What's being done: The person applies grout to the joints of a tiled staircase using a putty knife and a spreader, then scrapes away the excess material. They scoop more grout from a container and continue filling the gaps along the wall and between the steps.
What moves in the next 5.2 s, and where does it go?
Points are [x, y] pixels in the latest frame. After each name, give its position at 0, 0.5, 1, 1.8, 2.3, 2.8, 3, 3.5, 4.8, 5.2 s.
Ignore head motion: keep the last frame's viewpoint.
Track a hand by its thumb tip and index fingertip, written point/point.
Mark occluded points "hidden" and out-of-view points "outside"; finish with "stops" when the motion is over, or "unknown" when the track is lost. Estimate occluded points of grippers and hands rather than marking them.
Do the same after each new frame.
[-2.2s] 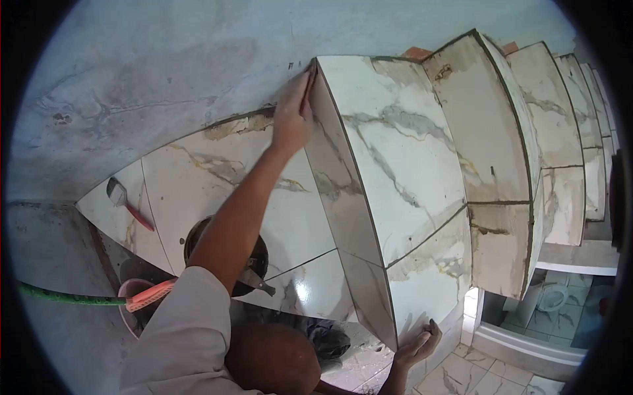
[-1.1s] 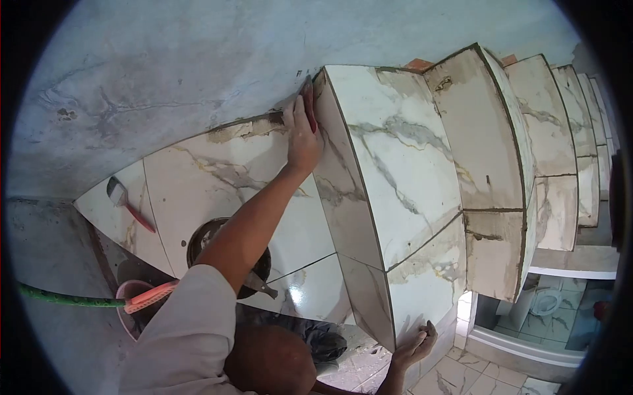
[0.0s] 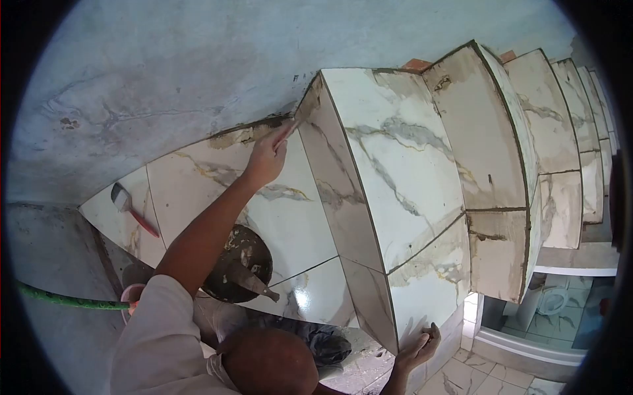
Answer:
red plastic grout spreader: [287, 132] [321, 100] [178, 243] [194, 252] [202, 251] [187, 246] [188, 272] [227, 289] [193, 233] [281, 116]
metal putty knife: [253, 283] [253, 283] [253, 283] [241, 280] [233, 295] [249, 281] [296, 260] [276, 287] [256, 268] [275, 265]
left hand: [285, 138]/[292, 116] [313, 116]/[308, 83] [170, 253]/[171, 234] [189, 271]/[190, 263] [208, 271]/[192, 262] [171, 256]/[176, 247] [163, 264]/[172, 253] [202, 277]/[216, 262] [179, 233]/[187, 211] [280, 134]/[275, 109]
right hand: [427, 331]/[433, 323] [427, 330]/[433, 322] [330, 343]/[346, 325] [257, 296]/[258, 297] [248, 303]/[252, 306] [272, 281]/[271, 282] [288, 278]/[284, 268] [293, 279]/[288, 275] [279, 273]/[268, 260] [335, 313]/[338, 294]

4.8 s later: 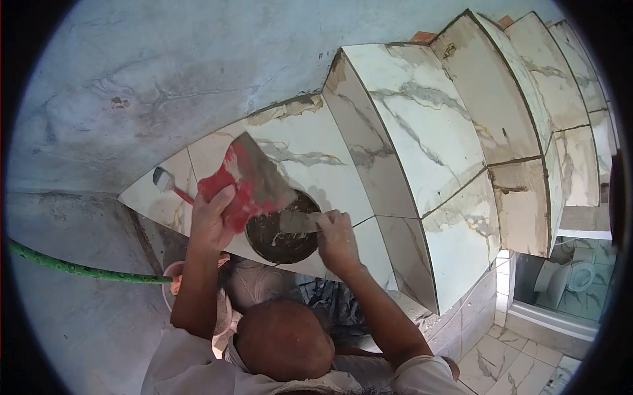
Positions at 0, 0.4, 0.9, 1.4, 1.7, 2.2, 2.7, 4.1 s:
red plastic grout spreader: [244, 184] [313, 86] [338, 78] [312, 87] [329, 86] [322, 100] [315, 74] [316, 88]
metal putty knife: [301, 222] [315, 217] stops
left hand: [232, 183]/[239, 166] [314, 101]/[307, 81] [340, 86]/[328, 65] [313, 102]/[308, 80] [332, 98]/[325, 78] [318, 106]/[320, 87] [310, 81]/[307, 73] [320, 107]/[312, 87]
right hand: [321, 227]/[311, 214] [377, 254]/[378, 232] [464, 269]/[471, 258] [458, 274]/[463, 258] [452, 273]/[459, 257] [449, 273]/[458, 256] stops

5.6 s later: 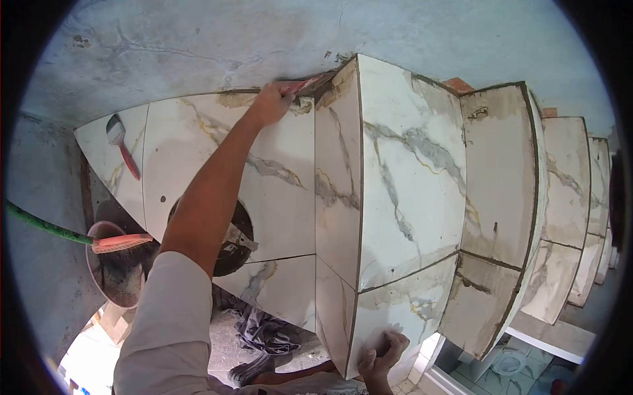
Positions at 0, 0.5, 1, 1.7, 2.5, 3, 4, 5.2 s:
red plastic grout spreader: [309, 86] [301, 111] [310, 108] [291, 105] [288, 106] [266, 95] [302, 89] [282, 252]
left hand: [295, 93]/[297, 84] [289, 118]/[300, 105] [293, 111]/[301, 95] [296, 119]/[296, 95] [283, 122]/[292, 104] [249, 97]/[262, 90] [284, 88]/[281, 86] [287, 254]/[292, 247]
right hand: [369, 346]/[387, 332] [367, 345]/[386, 331] [367, 346]/[387, 331] [368, 345]/[386, 332] [368, 345]/[387, 331] [365, 345]/[385, 331] [365, 345]/[386, 331] [259, 306]/[290, 274]

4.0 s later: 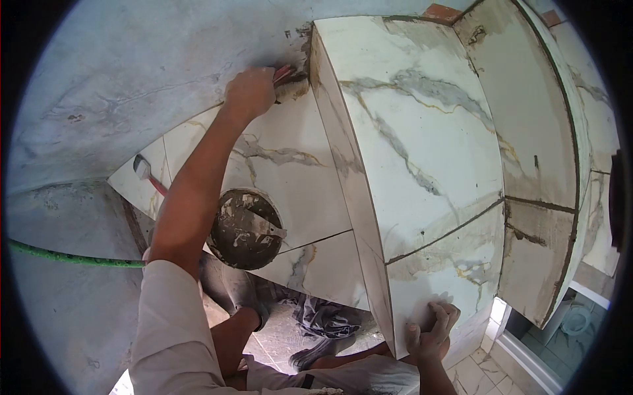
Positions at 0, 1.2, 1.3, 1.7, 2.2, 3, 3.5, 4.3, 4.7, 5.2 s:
red plastic grout spreader: [284, 74] [269, 232] [273, 242] [377, 219] [381, 218] [302, 244] [348, 222] [322, 205] [379, 210] [334, 134]
left hand: [265, 80]/[264, 79] [279, 234]/[288, 226] [280, 241]/[282, 232] [312, 290]/[312, 259] [374, 291]/[373, 237] [301, 269]/[325, 248] [340, 236]/[353, 202] [321, 196]/[329, 182] [388, 203]/[396, 185] [343, 120]/[349, 119]
right hand: [408, 321]/[432, 303] [257, 287]/[276, 252] [262, 273]/[273, 244] [379, 234]/[384, 206] [385, 229]/[395, 205] [300, 293]/[306, 262] [389, 393]/[421, 379] [464, 335]/[489, 312] [470, 331]/[490, 313] [469, 325]/[487, 306]

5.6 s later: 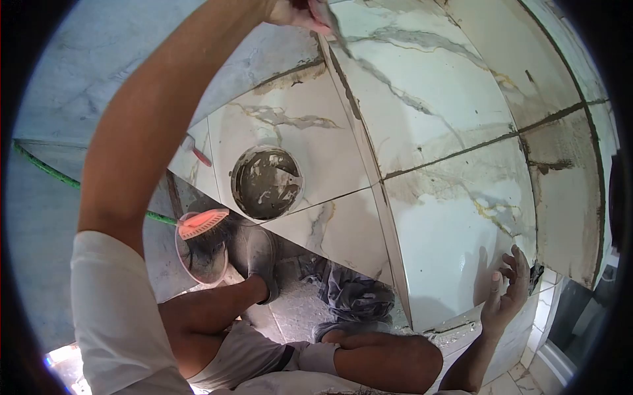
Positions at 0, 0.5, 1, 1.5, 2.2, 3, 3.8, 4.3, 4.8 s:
red plastic grout spreader: [321, 17] [288, 31] [325, 81] [296, 113] [289, 28] [292, 31] [292, 43] [327, 160] [296, 34]
left hand: [326, 14]/[335, 24] [288, 28]/[295, 32] [321, 93]/[323, 68] [292, 118]/[307, 102] [291, 12]/[297, 12] [289, 37]/[295, 23] [292, 53]/[296, 37] [314, 164]/[332, 146] [293, 19]/[298, 19]
right hand: [498, 270]/[517, 244] [492, 260]/[509, 242] [492, 256]/[508, 242] [492, 253]/[511, 238] stops

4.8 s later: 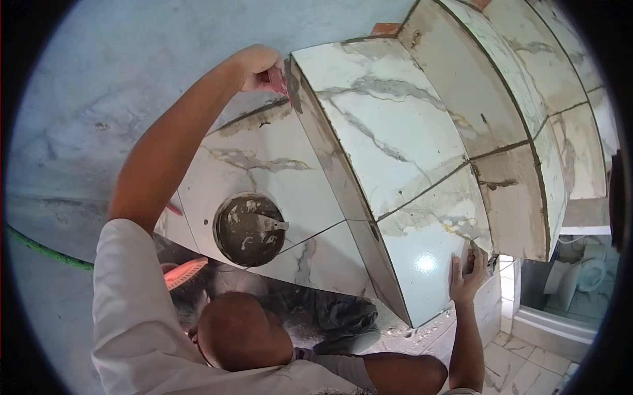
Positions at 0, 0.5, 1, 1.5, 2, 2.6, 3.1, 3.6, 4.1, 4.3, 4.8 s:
red plastic grout spreader: [283, 81] [302, 68] [277, 95] [282, 108] [288, 79] [285, 79] [282, 78] [286, 95] [362, 220] [366, 257] [347, 281]
left hand: [281, 64]/[286, 65] [305, 44]/[305, 48] [269, 93]/[276, 90] [273, 104]/[281, 96] [285, 83]/[287, 69] [279, 86]/[283, 69] [277, 84]/[281, 70] [280, 100]/[283, 86] [349, 244]/[361, 221] [347, 271]/[362, 252] [343, 279]/[344, 280]
right hand: [457, 255]/[473, 240] [459, 256]/[475, 239] [457, 257]/[474, 239] [456, 255]/[472, 239] [456, 256]/[471, 240] [455, 255]/[471, 239] [455, 255]/[471, 239] [455, 254]/[470, 240] [454, 254]/[472, 240] [454, 254]/[472, 240] [425, 293]/[442, 264]

